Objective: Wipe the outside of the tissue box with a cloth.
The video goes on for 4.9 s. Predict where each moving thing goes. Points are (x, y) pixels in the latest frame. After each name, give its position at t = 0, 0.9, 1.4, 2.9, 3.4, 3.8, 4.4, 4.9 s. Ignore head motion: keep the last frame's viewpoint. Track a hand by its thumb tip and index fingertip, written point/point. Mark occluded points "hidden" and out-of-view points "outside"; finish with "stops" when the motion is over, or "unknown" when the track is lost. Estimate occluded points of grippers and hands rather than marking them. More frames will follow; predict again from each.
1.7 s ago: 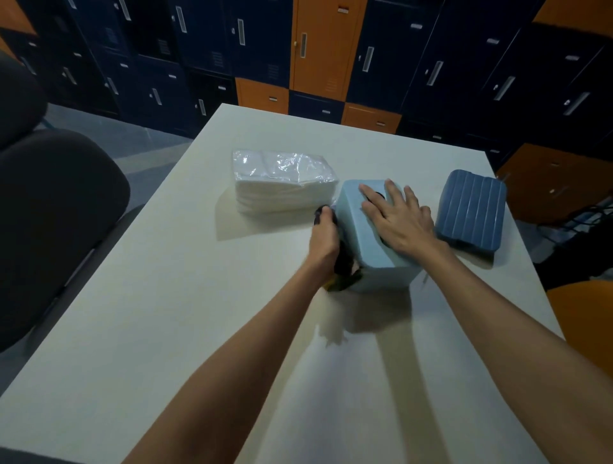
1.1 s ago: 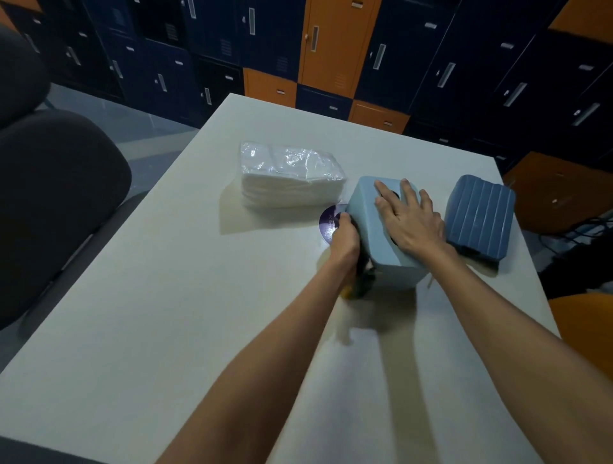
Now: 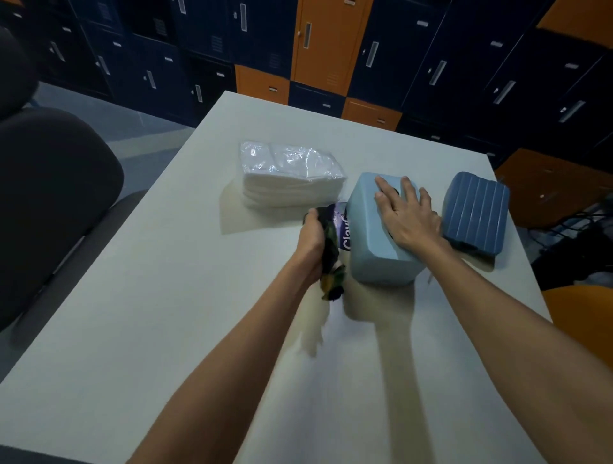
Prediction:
light blue tissue box: (383, 230) (386, 228) (385, 225) (378, 220) (384, 225) (387, 222) (370, 225) (365, 222)
green and yellow cloth: (330, 254) (376, 220) (404, 253) (429, 333) (341, 288) (356, 287) (377, 261) (473, 366)
left hand: (320, 211)/(342, 226) (384, 237)/(382, 213) (375, 268)/(385, 242) (382, 270)/(370, 256) (283, 225)/(309, 242) (307, 215)/(325, 230) (328, 216)/(304, 216) (399, 266)/(404, 271)
right hand: (380, 194)/(382, 176) (382, 194)/(384, 174) (384, 191)/(387, 173) (382, 186)/(386, 173) (365, 191)/(371, 173) (378, 193)/(375, 174) (360, 191)/(368, 170) (384, 179)/(384, 161)

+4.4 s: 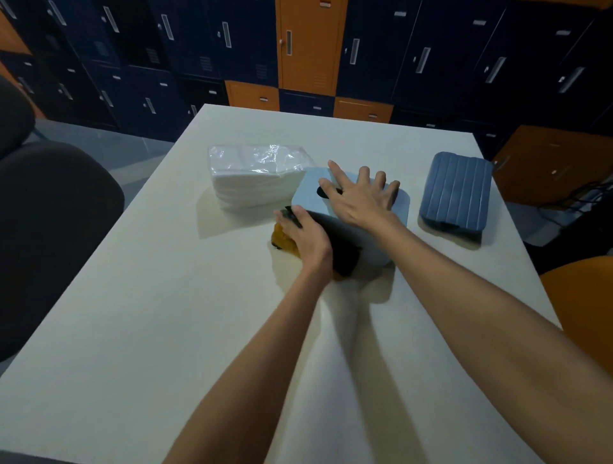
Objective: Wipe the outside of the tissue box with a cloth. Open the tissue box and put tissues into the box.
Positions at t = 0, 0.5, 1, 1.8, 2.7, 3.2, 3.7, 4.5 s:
light blue tissue box: (347, 214) (342, 213) (342, 213) (342, 213) (332, 216) (329, 180) (294, 237) (249, 250)
green and yellow cloth: (321, 241) (371, 312) (420, 339) (466, 312) (479, 306) stops
left hand: (296, 208)/(277, 212) (363, 249)/(376, 255) (413, 247)/(418, 263) (339, 198)/(347, 197) (309, 198)/(290, 206) (294, 186)/(262, 167) (211, 222)/(233, 220) (156, 181)/(172, 191)
right hand: (325, 180)/(335, 160) (343, 164)/(346, 147) (404, 315)/(414, 273) (476, 296)/(491, 289) (397, 188)/(390, 209) (418, 133)/(382, 161) (369, 176)/(337, 214) (319, 176)/(310, 180)

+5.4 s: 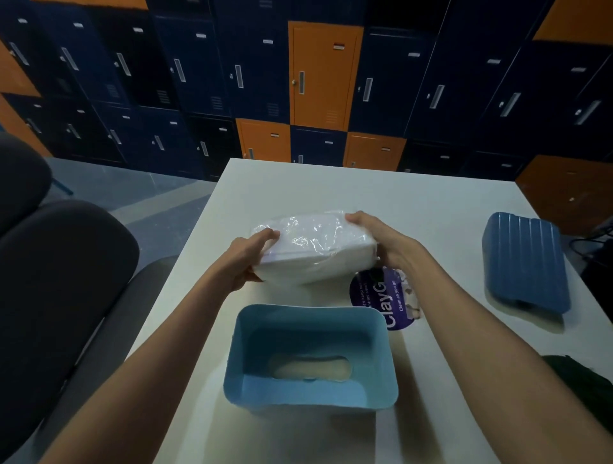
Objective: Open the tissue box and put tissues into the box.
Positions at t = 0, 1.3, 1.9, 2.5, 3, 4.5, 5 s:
plastic-wrapped tissue pack: (314, 247) (380, 242) (347, 228) (358, 228) (364, 229) outside outside
left hand: (279, 233)/(272, 249) (418, 201)/(370, 158) (312, 201)/(293, 180) (368, 229)/(328, 149) (373, 254)/(368, 199) outside/(563, 388) outside/(424, 452)
right hand: (342, 216)/(342, 236) (368, 140)/(381, 133) (344, 228)/(401, 184) (360, 230)/(388, 182) (359, 257)/(380, 191) outside outside

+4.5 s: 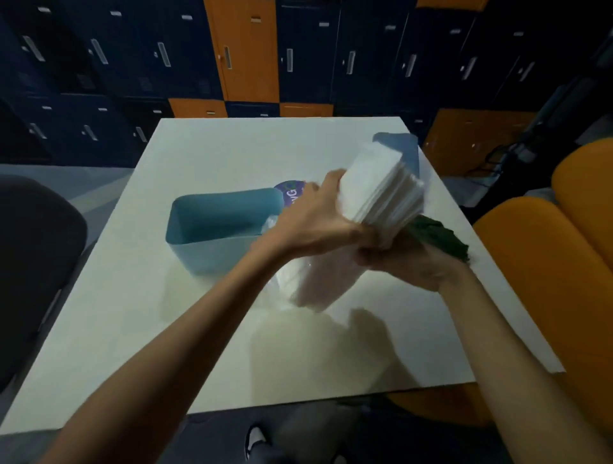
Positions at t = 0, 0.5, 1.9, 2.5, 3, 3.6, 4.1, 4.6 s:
plastic-wrapped tissue pack: (345, 234) (286, 296) (120, 339) (103, 319) stops
stack of white tissues: hidden hidden (212, 286) (279, 255) (313, 264) (308, 269) (302, 281) (304, 280)
left hand: (381, 235)/(353, 173) (318, 323)/(305, 255) (184, 340)/(168, 253) (193, 294)/(179, 215) (270, 253)/(271, 258) (251, 271)/(270, 256) (252, 293)/(255, 271) (260, 286)/(262, 273)
right hand: (351, 257)/(349, 223) (357, 263)/(352, 269) (227, 282)/(254, 283) (316, 251)/(315, 229) (362, 266)/(357, 245) (355, 253)/(356, 246) (347, 284)/(346, 264) (357, 277)/(353, 268)

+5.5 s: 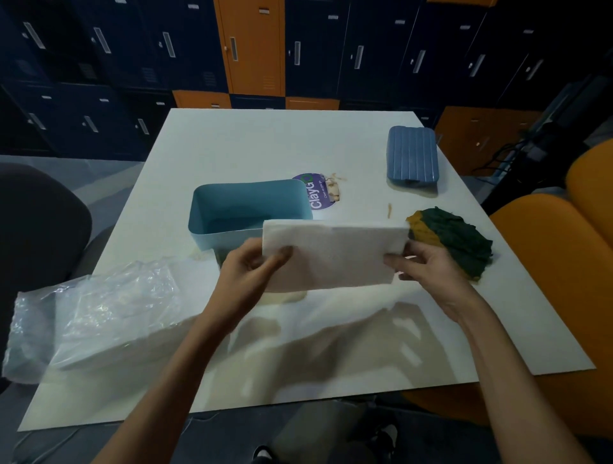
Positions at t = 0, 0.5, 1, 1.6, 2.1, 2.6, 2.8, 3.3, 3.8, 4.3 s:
plastic-wrapped tissue pack: (125, 314) (125, 314) (125, 314) (125, 314) (125, 314) (125, 314) (125, 314) (125, 314) (124, 324) (119, 332)
stack of white tissues: (333, 255) (327, 276) (268, 165) (254, 217) (256, 221) stops
stack of white tissues: hidden hidden hidden hidden hidden hidden hidden hidden (192, 284) (201, 272)
left hand: (288, 247)/(293, 241) (275, 285)/(274, 268) (210, 157)/(212, 166) (213, 221)/(197, 212) (211, 219)/(197, 188) (215, 212)/(217, 216) (218, 202)/(223, 207) (181, 317)/(169, 262) (191, 332)/(174, 264) (187, 333)/(168, 274)
right hand: (385, 259)/(382, 251) (372, 281)/(370, 266) (326, 160)/(326, 171) (308, 212)/(302, 207) (298, 219)/(306, 195) (301, 211)/(291, 214) (284, 200)/(281, 203) (215, 274)/(224, 278) (190, 288)/(204, 282) (220, 253)/(235, 251)

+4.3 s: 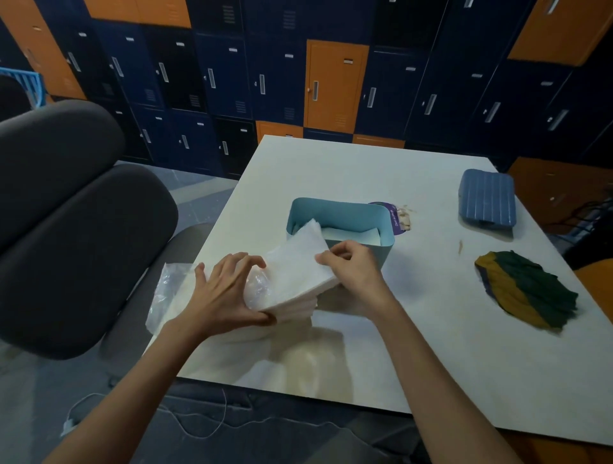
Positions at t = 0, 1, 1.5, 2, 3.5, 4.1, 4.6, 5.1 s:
plastic-wrapped tissue pack: (233, 301) (258, 286) stops
stack of white tissues: (295, 268) (411, 277) (419, 304) (411, 314) (343, 221) (340, 230) (336, 233) (334, 234)
left hand: (276, 317)/(262, 266) (363, 280)/(357, 262) (368, 301)/(372, 280) (365, 297)/(368, 285) (302, 216)/(293, 213) (310, 235)/(299, 219) (301, 222)/(299, 223) (302, 222)/(299, 223)
right hand: (315, 254)/(324, 256) (452, 290)/(458, 269) (455, 323)/(463, 305) (456, 322)/(461, 294) (388, 218)/(392, 220) (383, 234)/(384, 227) (381, 233)/(373, 231) (375, 234)/(369, 234)

